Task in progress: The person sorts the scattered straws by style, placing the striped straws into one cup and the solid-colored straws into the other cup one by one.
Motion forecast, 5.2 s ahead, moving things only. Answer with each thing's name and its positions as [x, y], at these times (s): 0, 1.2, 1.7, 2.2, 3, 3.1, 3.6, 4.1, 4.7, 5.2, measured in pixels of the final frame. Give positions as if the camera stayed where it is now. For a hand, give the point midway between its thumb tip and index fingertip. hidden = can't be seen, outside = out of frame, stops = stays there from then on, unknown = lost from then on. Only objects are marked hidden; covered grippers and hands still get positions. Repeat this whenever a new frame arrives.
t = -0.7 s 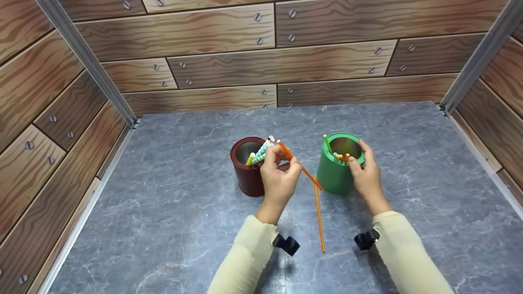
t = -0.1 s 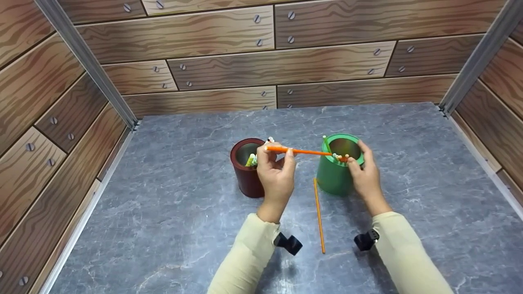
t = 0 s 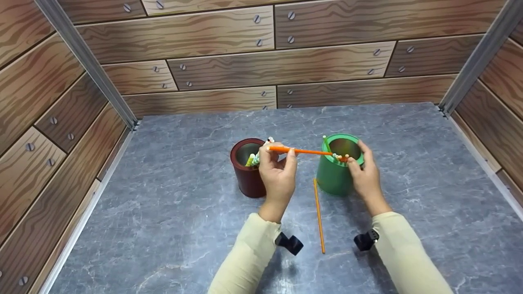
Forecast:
solid orange straw: [320, 216] [320, 216] [320, 216] [320, 216] [320, 216] [319, 216] [310, 218] [310, 217] [310, 221] [308, 214]
left hand: [296, 154] [315, 168] [317, 175] [318, 189] [321, 198] [320, 198] [320, 205] [321, 204] [319, 203] [312, 198]

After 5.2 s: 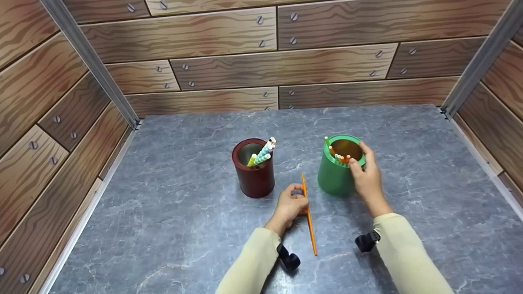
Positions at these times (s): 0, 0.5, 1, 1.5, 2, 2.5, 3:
solid orange straw: [309, 214] [305, 196] [303, 177] [303, 161] [309, 151] [316, 152] [323, 153]
left hand: [313, 199] [305, 185] [303, 170] [302, 159] [308, 153] [315, 152] [323, 153]

